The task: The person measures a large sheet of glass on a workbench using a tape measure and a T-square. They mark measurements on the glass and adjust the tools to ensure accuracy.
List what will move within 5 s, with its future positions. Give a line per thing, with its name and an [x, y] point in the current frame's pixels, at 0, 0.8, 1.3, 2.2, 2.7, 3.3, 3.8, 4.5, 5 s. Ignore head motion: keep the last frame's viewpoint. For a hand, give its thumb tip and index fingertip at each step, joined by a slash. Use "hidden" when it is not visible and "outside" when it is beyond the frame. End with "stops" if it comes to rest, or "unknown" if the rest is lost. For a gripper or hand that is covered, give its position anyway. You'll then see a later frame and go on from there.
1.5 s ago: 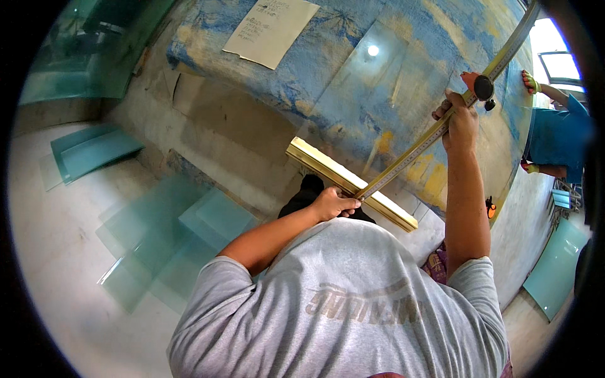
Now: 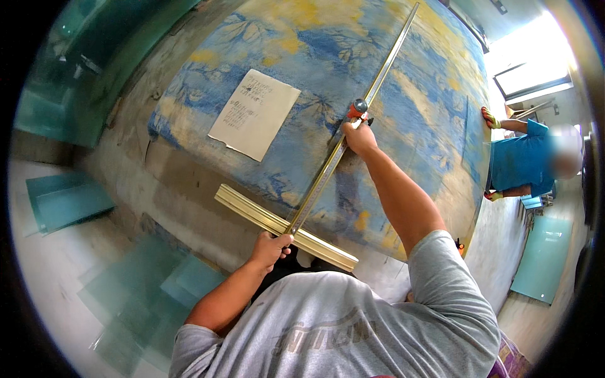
gold T-square glass cutter: [348, 132] [428, 201] [466, 235] [437, 356] outside [225, 322] [210, 287] [257, 179] [259, 190]
left hand: [290, 236]/[289, 240] [368, 273]/[363, 279] [401, 297]/[396, 301] [451, 354]/[449, 334] [305, 310]/[297, 311] [223, 248]/[217, 253] [205, 215]/[202, 223] [260, 147]/[252, 151] [227, 174]/[229, 176]
right hand: [346, 125]/[352, 131] [408, 174]/[408, 178] [451, 213]/[450, 214] [349, 323]/[352, 311] [358, 328]/[361, 327] [378, 309]/[377, 309] [372, 315]/[373, 314] [354, 309]/[352, 309] [347, 324]/[348, 323]

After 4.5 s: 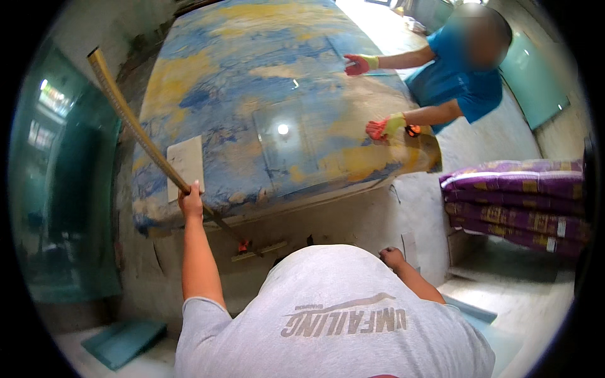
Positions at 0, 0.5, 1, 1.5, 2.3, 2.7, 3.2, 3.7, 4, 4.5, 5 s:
orange and black tape measure: [413, 130] [413, 130] [413, 130] [413, 130] [413, 130] [413, 130] [413, 130] [413, 130] [413, 130] [413, 130] [402, 136]
left hand: [197, 182]/[196, 189] [200, 220]/[203, 220] [241, 240]/[245, 243] [245, 238]/[241, 236] [204, 194]/[185, 183] [205, 194]/[188, 183] [206, 194]/[192, 182] [206, 194]/[193, 182] [205, 199]/[191, 191] [253, 219]/[244, 216] [352, 163]/[343, 157]
right hand: [380, 253]/[380, 254] [392, 271]/[395, 270] [385, 263]/[385, 266] [389, 260]/[392, 259] [394, 253]/[397, 254] [391, 255]/[394, 256] [391, 249]/[395, 250] [392, 246]/[395, 247] [396, 237]/[396, 241] [420, 154]/[425, 149] [396, 132]/[393, 135]

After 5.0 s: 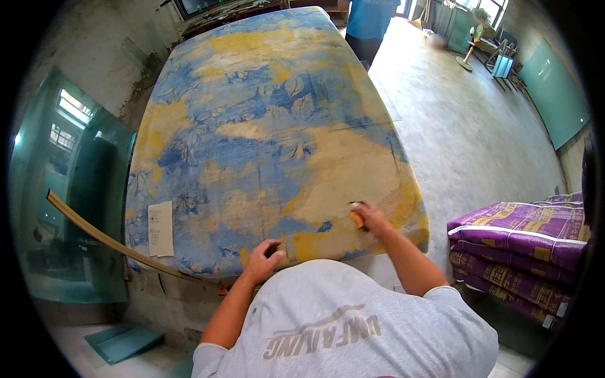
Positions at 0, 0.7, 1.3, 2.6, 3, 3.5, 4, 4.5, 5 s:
orange and black tape measure: [358, 216] [269, 230] [265, 229] [226, 273] [238, 288] [288, 296] [377, 340] [369, 327] [370, 332]
clear rectangular glass sheet: [352, 97] [352, 97] [350, 105] [321, 219] stops
left hand: [282, 254]/[279, 243] [274, 229]/[272, 229] [264, 225]/[270, 232] [221, 269]/[232, 268] [244, 296]/[246, 282] [280, 295]/[283, 287] [305, 243]/[293, 220] [301, 265]/[294, 237] [298, 264]/[293, 237]
right hand: [354, 207]/[355, 207] [381, 140]/[383, 142] [394, 120]/[397, 124] [292, 272]/[286, 276] [255, 289]/[257, 276] [284, 307]/[294, 275] [375, 333]/[374, 336] [370, 316]/[369, 321] [368, 323]/[367, 328]

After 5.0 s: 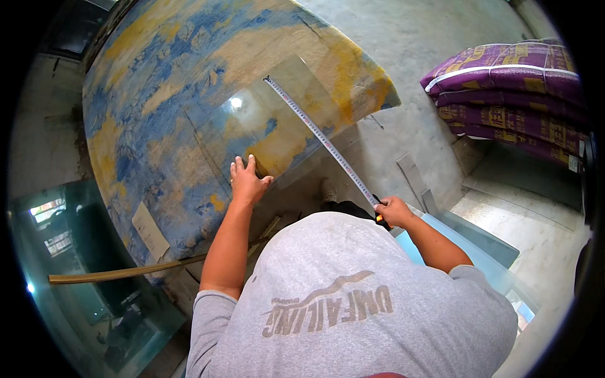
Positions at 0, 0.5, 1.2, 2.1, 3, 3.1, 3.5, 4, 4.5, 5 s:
orange and black tape measure: [383, 217] [384, 211] [384, 111] [369, 94] [354, 83] [356, 83] [355, 84] [337, 72] stops
clear rectangular glass sheet: [276, 121] [276, 121] [276, 121] [276, 121] [273, 126] [273, 126] [273, 126] [283, 132] [266, 147] [251, 134]
left hand: [270, 180]/[251, 156] [270, 179]/[251, 156] [274, 200]/[257, 186] [267, 204]/[253, 188] [241, 204]/[242, 210] [241, 203]/[242, 208] [243, 205]/[245, 209] [271, 212]/[273, 209] [246, 216]/[248, 218] [283, 197]/[285, 194]
right hand: [377, 208]/[379, 215] [380, 198]/[381, 200] [385, 111]/[380, 110] [370, 97]/[367, 96] [347, 66]/[360, 59] [348, 64]/[362, 57] [355, 60]/[366, 66] [379, 122]/[378, 133] [309, 171]/[309, 174] [304, 164]/[305, 158]

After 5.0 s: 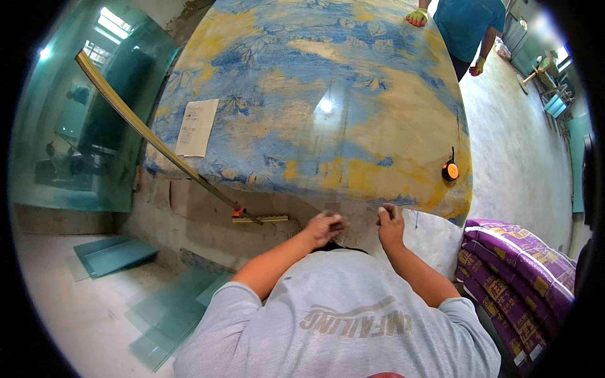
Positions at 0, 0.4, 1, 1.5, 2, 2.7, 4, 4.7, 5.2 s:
gold T-square glass cutter: [175, 161] [175, 161] [179, 177] [179, 170] [183, 209] outside [427, 306] [428, 297] [425, 293]
left hand: [337, 215]/[338, 214] [293, 230]/[294, 229] [217, 193]/[205, 193] [221, 192]/[218, 186] [227, 199]/[223, 207] [446, 377]/[450, 327] [401, 263]/[402, 286] [425, 253]/[422, 288] [425, 257]/[416, 295]
right hand: [381, 209]/[383, 205] [364, 221]/[366, 202] [382, 215]/[378, 192] [341, 243]/[346, 232] [331, 246]/[336, 240] [349, 285]/[352, 281] [477, 237]/[457, 261] [464, 270]/[469, 249] [470, 281]/[473, 254]

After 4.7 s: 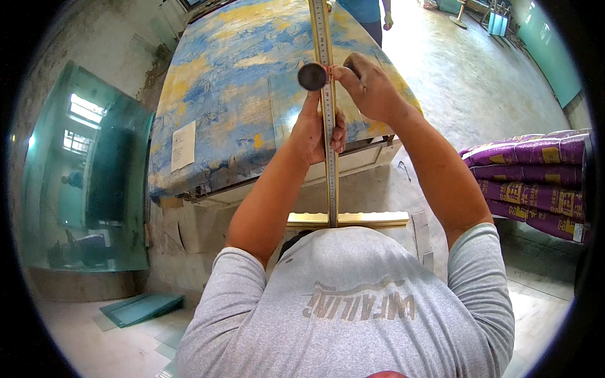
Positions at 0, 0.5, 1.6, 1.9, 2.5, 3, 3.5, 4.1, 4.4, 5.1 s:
gold T-square glass cutter: [328, 104] [326, 104] [329, 109] [331, 108] [335, 107] [334, 107] [335, 100] [311, 94] [301, 74] [309, 78]
left hand: [310, 85]/[343, 122] [306, 83]/[339, 127] [310, 86]/[339, 128] [314, 86]/[342, 128] [316, 85]/[344, 126] [315, 86]/[343, 124] [317, 81]/[344, 115] [275, 174]/[278, 178] [306, 183]/[310, 188] [328, 170]/[327, 172]
right hand: [336, 72]/[348, 73] [335, 68]/[348, 70] [338, 71]/[350, 75] [348, 59]/[349, 80] [345, 58]/[348, 75] [343, 58]/[342, 74] [346, 58]/[340, 75] [295, 80]/[303, 87] [285, 62]/[293, 64] [285, 63]/[291, 66]

